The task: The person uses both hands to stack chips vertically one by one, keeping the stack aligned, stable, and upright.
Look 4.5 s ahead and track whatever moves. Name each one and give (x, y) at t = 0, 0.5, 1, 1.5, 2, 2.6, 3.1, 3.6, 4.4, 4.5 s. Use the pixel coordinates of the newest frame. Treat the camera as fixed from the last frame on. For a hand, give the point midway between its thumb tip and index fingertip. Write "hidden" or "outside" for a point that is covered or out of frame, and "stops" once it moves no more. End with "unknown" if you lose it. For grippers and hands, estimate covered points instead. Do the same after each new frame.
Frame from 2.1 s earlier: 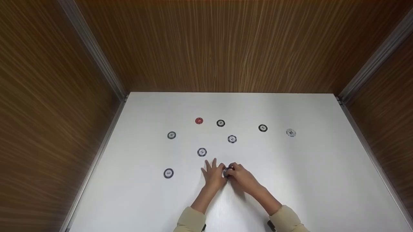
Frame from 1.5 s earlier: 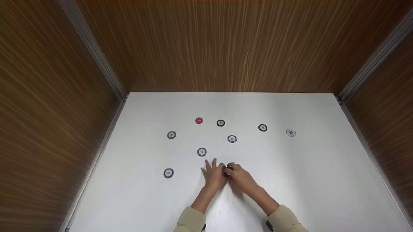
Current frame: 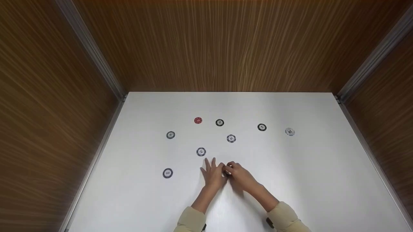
stack of dark poker chips: (226, 173) (229, 172) (233, 169) (236, 167) stops
dark purple poker chip: (226, 171) (229, 170) (233, 167) (236, 165) stops
left hand: (229, 171) (230, 169) (233, 165) (237, 165) stops
right hand: (230, 170) (232, 169) (235, 166) (238, 164) (238, 164) (241, 162) (260, 150) (284, 132) (289, 134) (289, 134)

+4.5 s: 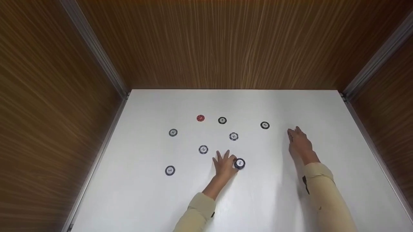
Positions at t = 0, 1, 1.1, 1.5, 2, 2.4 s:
light blue poker chip: (291, 134) (287, 137) (286, 137) (281, 140) (274, 143) (268, 147)
right hand: (292, 132) (288, 137) (287, 138) (281, 140) (275, 144) (268, 147)

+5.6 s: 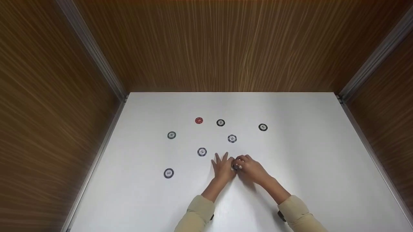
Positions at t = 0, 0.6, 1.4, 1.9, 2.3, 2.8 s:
right hand: (238, 164) (238, 165) (238, 165) (254, 143) (262, 136) (265, 137)

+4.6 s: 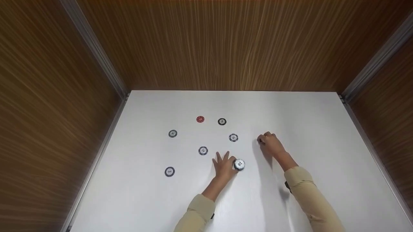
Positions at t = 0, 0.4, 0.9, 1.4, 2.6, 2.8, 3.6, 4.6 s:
black poker chip: (261, 139) (260, 141) (257, 144) (252, 149) (241, 162) stops
right hand: (264, 139) (262, 141) (258, 145) (253, 150) (241, 165) stops

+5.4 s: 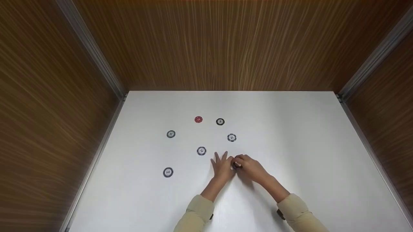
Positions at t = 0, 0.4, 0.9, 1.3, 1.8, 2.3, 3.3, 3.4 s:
blue and white poker chip: (232, 137) (232, 137) (232, 137) (231, 137) (231, 137) (234, 141) (239, 144) (239, 145)
right hand: (238, 163) (240, 155) (237, 143) (234, 138) (232, 140) (235, 142) (239, 146) (239, 147)

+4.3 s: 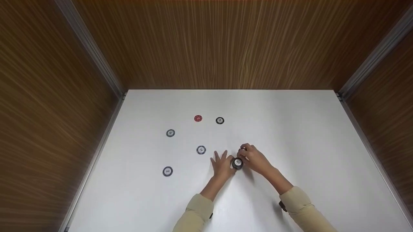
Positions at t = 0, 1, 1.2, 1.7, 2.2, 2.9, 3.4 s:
blue and white poker chip: (242, 152) (237, 161) stops
right hand: (242, 155) (239, 163) (237, 163) (237, 163) (237, 163) (240, 160) (241, 162)

